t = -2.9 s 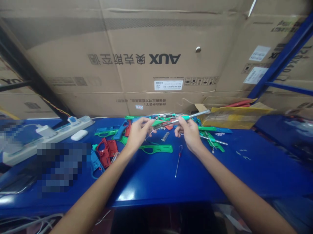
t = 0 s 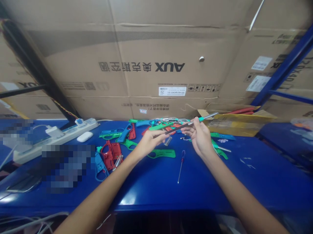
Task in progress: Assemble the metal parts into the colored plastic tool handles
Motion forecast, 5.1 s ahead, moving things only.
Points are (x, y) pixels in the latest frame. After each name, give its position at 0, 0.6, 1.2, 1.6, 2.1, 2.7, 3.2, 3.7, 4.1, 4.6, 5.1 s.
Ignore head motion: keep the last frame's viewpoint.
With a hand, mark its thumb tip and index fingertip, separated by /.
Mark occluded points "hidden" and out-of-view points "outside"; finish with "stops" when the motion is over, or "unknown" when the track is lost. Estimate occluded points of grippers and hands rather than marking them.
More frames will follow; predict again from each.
metal tube with green collar: (200, 120) (199, 120) (194, 124) (196, 123) (194, 125) (190, 126) (188, 128) (187, 131) (186, 135) (185, 137) (187, 132)
left hand: (169, 134)/(169, 141) (169, 132)/(173, 133) (164, 133)/(168, 128) (163, 133)/(168, 127) (165, 134)/(169, 129) (166, 134)/(169, 134) (169, 138)/(172, 138) (167, 137)/(169, 137) (170, 141)/(171, 140) (172, 141)/(171, 142) (167, 135)/(170, 133)
right hand: (196, 117)/(191, 121) (193, 118)/(190, 122) (182, 124)/(180, 124) (185, 122)/(180, 124) (183, 123)/(177, 126) (179, 127)/(179, 129) (177, 128)/(176, 135) (173, 136)/(172, 133) (174, 140)/(173, 136) (173, 141)/(170, 137) (176, 133)/(171, 132)

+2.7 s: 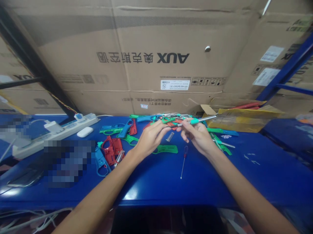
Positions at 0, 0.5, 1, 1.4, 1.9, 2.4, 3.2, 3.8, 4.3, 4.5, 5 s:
metal tube with green collar: (195, 121) (192, 122) (191, 126) (190, 130) (189, 132) (191, 127) (193, 127) (192, 125) (189, 128) (189, 126) (190, 125)
left hand: (169, 130)/(172, 129) (172, 133)/(175, 133) (170, 132)/(172, 133) (173, 136)/(174, 135) (175, 136)/(174, 137) (170, 130)/(173, 128) (167, 126)/(171, 124) (164, 128)/(173, 125) (169, 130)/(173, 127) (171, 132)/(175, 129) (173, 134)/(174, 132)
right hand: (183, 122)/(182, 124) (181, 123)/(179, 130) (176, 131)/(175, 128) (177, 135)/(176, 131) (176, 137)/(173, 132) (180, 128)/(175, 127) (181, 128)/(177, 124) (182, 126)/(177, 123) (179, 129)/(176, 124) (179, 128)/(177, 125) (178, 126)/(175, 129)

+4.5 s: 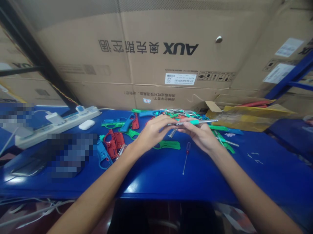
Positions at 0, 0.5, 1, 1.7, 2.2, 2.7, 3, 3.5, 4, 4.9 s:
metal tube with green collar: (195, 122) (196, 121) (196, 124) (197, 126) (198, 120) (198, 122) (195, 118) (163, 118) (172, 125) hidden
left hand: (176, 128)/(179, 124) (178, 130)/(179, 127) (176, 127)/(177, 127) (174, 124)/(176, 128) (177, 127)/(179, 126) (177, 127)/(179, 126) (180, 131)/(181, 131) (175, 128)/(174, 132) (178, 133)/(180, 122) (172, 129)/(179, 126)
right hand: (184, 124)/(182, 121) (184, 122)/(179, 125) (183, 127)/(180, 123) (183, 130)/(182, 127) (185, 122)/(182, 123) (184, 126)/(180, 123) (183, 125)/(179, 126) (177, 127)/(171, 129) (177, 128)/(174, 130) (187, 126)/(185, 119)

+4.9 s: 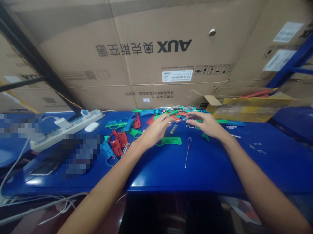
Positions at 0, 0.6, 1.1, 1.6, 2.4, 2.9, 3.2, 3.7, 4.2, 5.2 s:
thin metal wire piece: hidden hidden (167, 127) (167, 123) (163, 128) (164, 130) (164, 131) (165, 133) (166, 132) (165, 128)
left hand: (171, 125)/(178, 122) (163, 121)/(167, 120) (159, 129)/(163, 129) (159, 125)/(162, 125) (160, 128)/(164, 127) (160, 131)/(163, 129) (161, 132)/(164, 130) (164, 136)/(167, 133) (163, 134)/(168, 133) (158, 129)/(162, 128)
right hand: (186, 122)/(184, 115) (170, 145)/(170, 139) (176, 127)/(176, 129) (178, 122)/(175, 120) (170, 132)/(171, 130) (171, 131)/(168, 129) (169, 135)/(170, 133) (170, 130)/(170, 132) (170, 130)/(169, 131) (174, 132)/(171, 131)

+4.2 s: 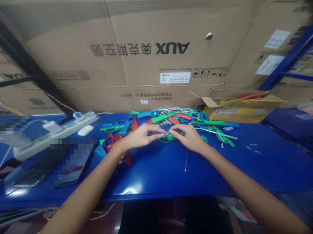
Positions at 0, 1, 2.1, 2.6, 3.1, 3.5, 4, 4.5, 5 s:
left hand: (163, 136)/(167, 135) (157, 131)/(162, 129) (157, 141)/(160, 138) (158, 140)/(158, 138) (158, 139)/(158, 139) (158, 138)/(161, 137) (158, 138)/(161, 136) (159, 137)/(161, 138) (158, 137)/(159, 136)
right hand: (170, 132)/(168, 133) (174, 134)/(170, 133) (173, 138)/(170, 139) stops

